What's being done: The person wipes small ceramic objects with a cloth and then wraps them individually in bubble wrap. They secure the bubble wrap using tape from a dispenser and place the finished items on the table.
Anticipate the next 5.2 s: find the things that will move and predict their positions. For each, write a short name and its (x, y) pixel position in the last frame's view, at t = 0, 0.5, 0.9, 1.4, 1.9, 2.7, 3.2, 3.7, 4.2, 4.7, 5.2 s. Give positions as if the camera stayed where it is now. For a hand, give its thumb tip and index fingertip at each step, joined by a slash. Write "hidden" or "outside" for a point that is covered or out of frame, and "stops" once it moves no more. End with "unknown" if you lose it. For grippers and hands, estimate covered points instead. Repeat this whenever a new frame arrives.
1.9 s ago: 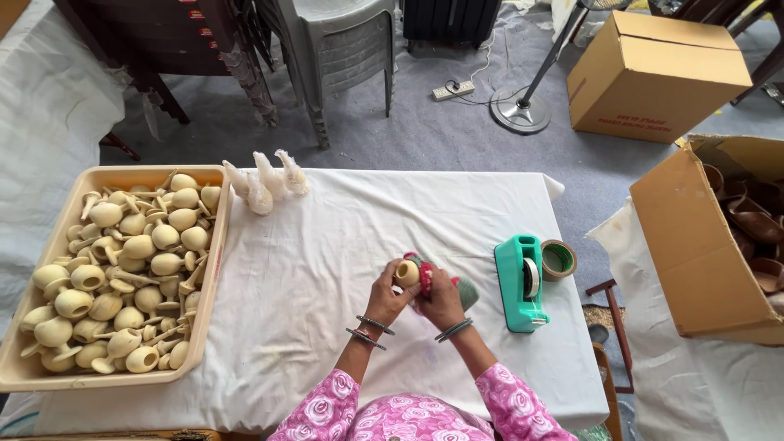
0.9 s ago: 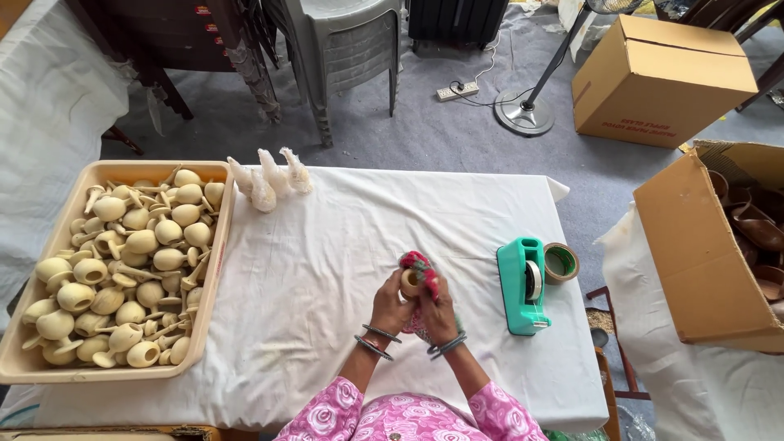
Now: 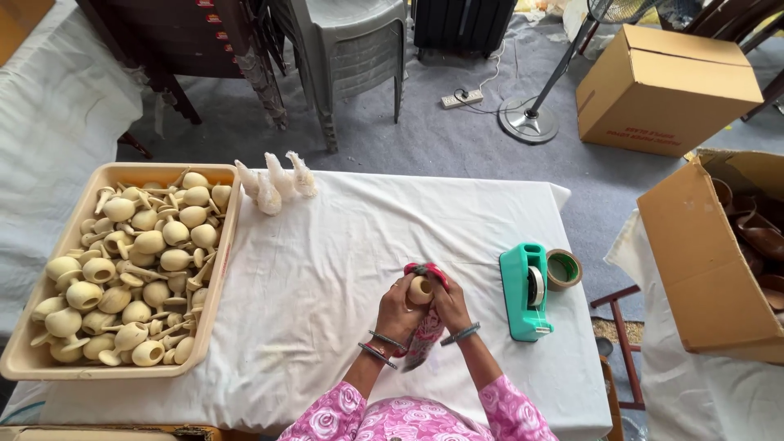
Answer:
cream round ceramic vase body: (420, 290) (423, 280) (418, 287) (403, 285) (411, 290) (353, 298) (402, 300) (429, 256) (425, 260) stops
red and green patterned cloth: (426, 314) (416, 336) (425, 336) (431, 327) (419, 301) (458, 328) stops
left hand: (429, 300)/(419, 273) (435, 291)/(420, 268) (429, 305)/(420, 268) (416, 294)/(407, 272) (423, 303)/(415, 279) (338, 293)/(350, 290) (406, 312)/(388, 298) (370, 337)/(365, 334) (288, 299)/(286, 300) (168, 277)/(163, 264) (153, 248)/(153, 248)
right hand: (430, 274)/(422, 271) (424, 294)/(428, 282) (419, 302)/(418, 291) (437, 291)/(435, 288) (421, 279)/(416, 267) (393, 315)/(397, 296) (391, 317)/(403, 290) (421, 265)/(433, 244) (440, 325)/(450, 297) (441, 319)/(442, 305) (447, 322)/(451, 306)

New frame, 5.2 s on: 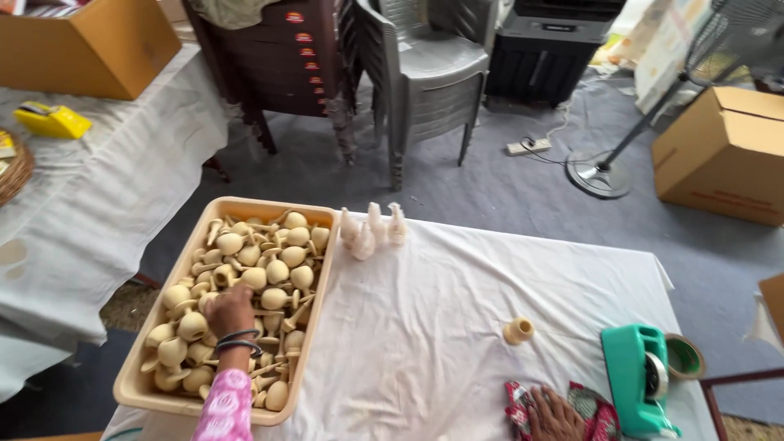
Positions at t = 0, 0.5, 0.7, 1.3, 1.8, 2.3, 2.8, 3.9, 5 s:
cream pointed ceramic stem: hidden (426, 323) (468, 348) (503, 401) (467, 360) (498, 381) (505, 369) (494, 369) (502, 372)
red and green patterned cloth: (564, 413) (565, 438) (566, 437) outside (513, 438) (506, 432) (506, 414) (523, 421) (525, 411)
left hand: (246, 289)/(245, 288) (418, 320)/(420, 316) (468, 344)/(465, 340) (514, 407)/(508, 403) (459, 353)/(461, 356) (507, 381)/(505, 379) (513, 374)/(515, 371) (509, 372)/(509, 368) (494, 368)/(496, 367)
right hand: (531, 403)/(536, 385) (548, 425)/(546, 405) (566, 414)/(569, 393) (504, 409)/(492, 402) (524, 405)/(524, 386) (514, 367)/(502, 368) (523, 359)/(514, 356) (519, 373)/(524, 357) (535, 370)/(527, 359)

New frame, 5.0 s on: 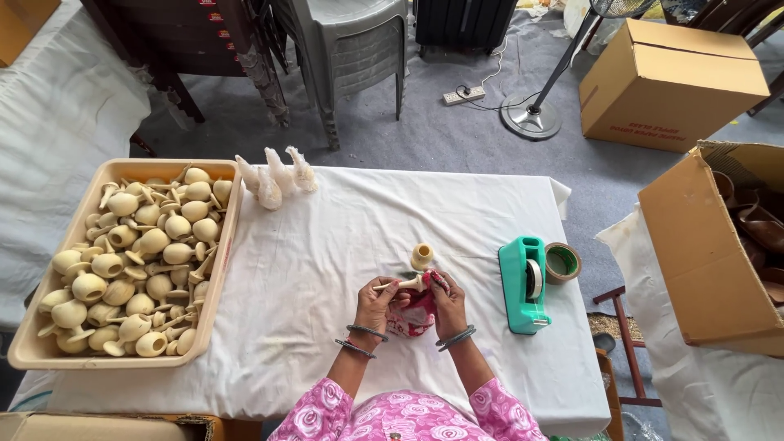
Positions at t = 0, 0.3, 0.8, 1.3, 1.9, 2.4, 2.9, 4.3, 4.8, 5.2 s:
cream pointed ceramic stem: (402, 284) (408, 288) (394, 288) (408, 287) (424, 285) (403, 287) (416, 284) (405, 297) (408, 301) (448, 296)
red and green patterned cloth: (413, 309) (416, 318) (414, 324) (411, 304) (412, 307) (435, 299) (419, 310) (416, 309) (445, 323) (445, 323)
left hand: (393, 281)/(398, 280) (409, 290)/(409, 286) (398, 285)/(403, 282) (405, 297)/(401, 278) (412, 301)/(392, 275) (402, 302)/(405, 302) (399, 295)/(400, 284) (385, 286)/(404, 307) (397, 290)/(412, 293) (414, 297)/(402, 284)
right hand: (432, 279)/(426, 271) (434, 284)/(425, 276) (434, 291)/(434, 284) (400, 304)/(409, 272) (411, 290)/(417, 280) (448, 269)/(451, 259) (412, 299)/(410, 288) (408, 312)/(415, 301) (408, 311)/(411, 293) (438, 302)/(441, 299)

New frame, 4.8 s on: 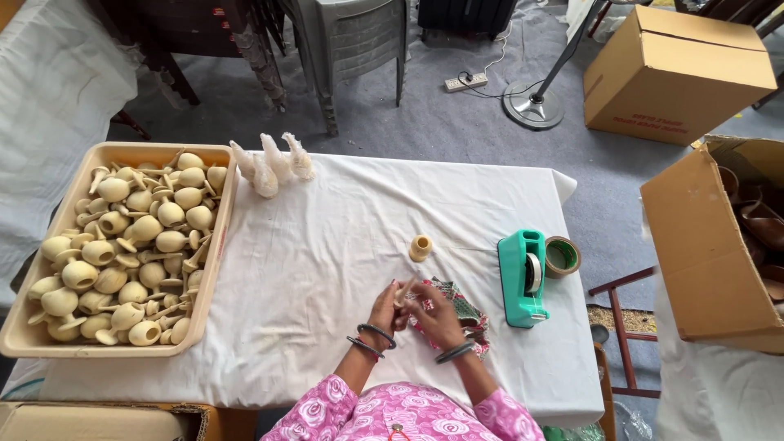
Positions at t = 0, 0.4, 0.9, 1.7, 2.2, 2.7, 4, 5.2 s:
cream round ceramic vase body: (420, 247) (420, 247) (419, 235) (394, 267) (402, 272) (407, 274) (420, 283) (394, 277)
cream pointed ceramic stem: (404, 293) (444, 288) (481, 299) (427, 257) (430, 261) (434, 260) hidden (399, 252)
red and green patterned cloth: (457, 315) (457, 315) (457, 315) (457, 315) (457, 315) (457, 315) (457, 315) (436, 288)
left hand: (394, 281)/(408, 285) (410, 288)/(398, 276) (432, 249)/(415, 231) (411, 281)/(393, 255) (423, 284)/(407, 258) (428, 286)/(412, 261) (437, 297)/(426, 277) (414, 284)/(394, 266)
right hand: (405, 303)/(408, 285) (435, 294)/(437, 290) (472, 302)/(471, 297) (418, 264)/(418, 253) (418, 268)/(420, 258) (422, 269)/(425, 260) (466, 231)/(462, 261) (444, 282)/(449, 275)

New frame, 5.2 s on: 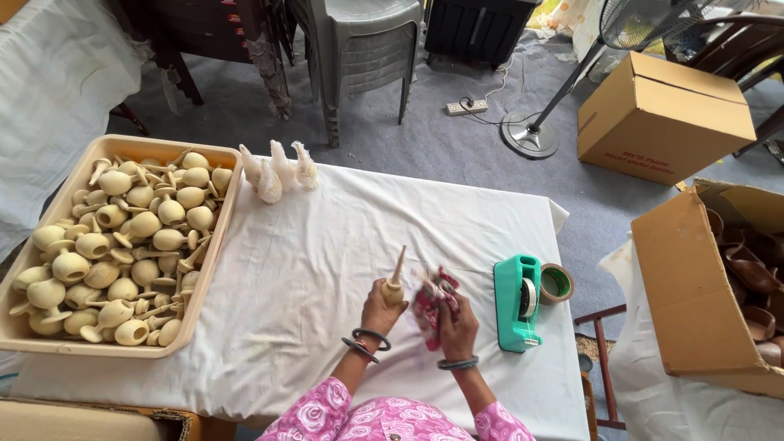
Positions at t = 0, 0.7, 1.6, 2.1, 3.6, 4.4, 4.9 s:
cream round ceramic vase body: (392, 293) (407, 310) (410, 297) (410, 308) (400, 260) stops
cream pointed ceramic stem: (398, 267) hidden (403, 268) (396, 283) (406, 247) stops
red and green patterned cloth: (434, 306) (418, 301) (414, 320) (416, 328) (427, 344) (433, 343) (433, 343)
left hand: (410, 300)/(391, 280) (423, 323)/(422, 304) (411, 287)/(413, 268) (427, 322)/(409, 300) (405, 336)/(389, 311) (410, 357)/(401, 328) (410, 352)/(402, 326)
right hand: (442, 301)/(447, 294) (426, 284)/(417, 281) (428, 289)/(411, 285) (433, 296)/(422, 310) (439, 325)/(448, 299) (550, 325)/(546, 326) outside

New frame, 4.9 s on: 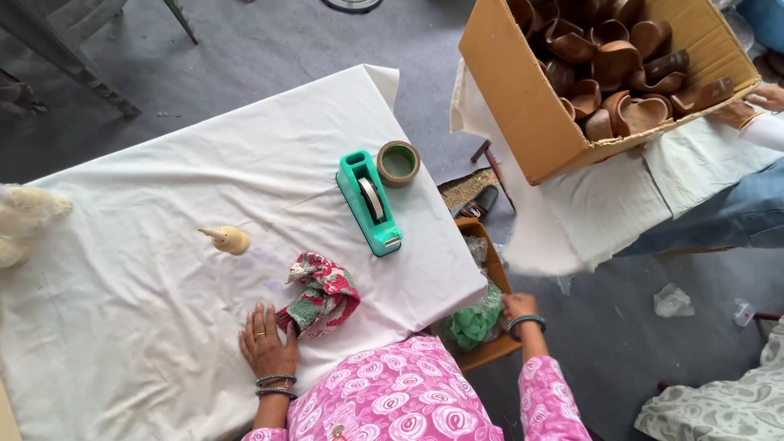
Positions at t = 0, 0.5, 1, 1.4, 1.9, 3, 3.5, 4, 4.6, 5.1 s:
clear bubble wrap sheet: hidden hidden (497, 268) (402, 307) (325, 298) (265, 307) (232, 318) (213, 299) (235, 336) (215, 346)
left hand: (291, 323)/(270, 304) (292, 327)/(272, 306) (294, 312)/(274, 298) (385, 304)/(360, 258) (315, 298)/(313, 282) (213, 317)/(217, 317) (189, 321)/(196, 324) (102, 341)/(115, 338) (178, 382)/(183, 379) (187, 347)/(175, 345)
right hand: (502, 295)/(501, 300) (475, 315)/(481, 300) (511, 267)/(516, 255) (381, 266)/(383, 258) (332, 298)/(334, 251) (302, 269)/(302, 264) (235, 309)/(234, 274) (300, 253)/(303, 250) (315, 293)/(305, 279) (243, 333)/(223, 303)

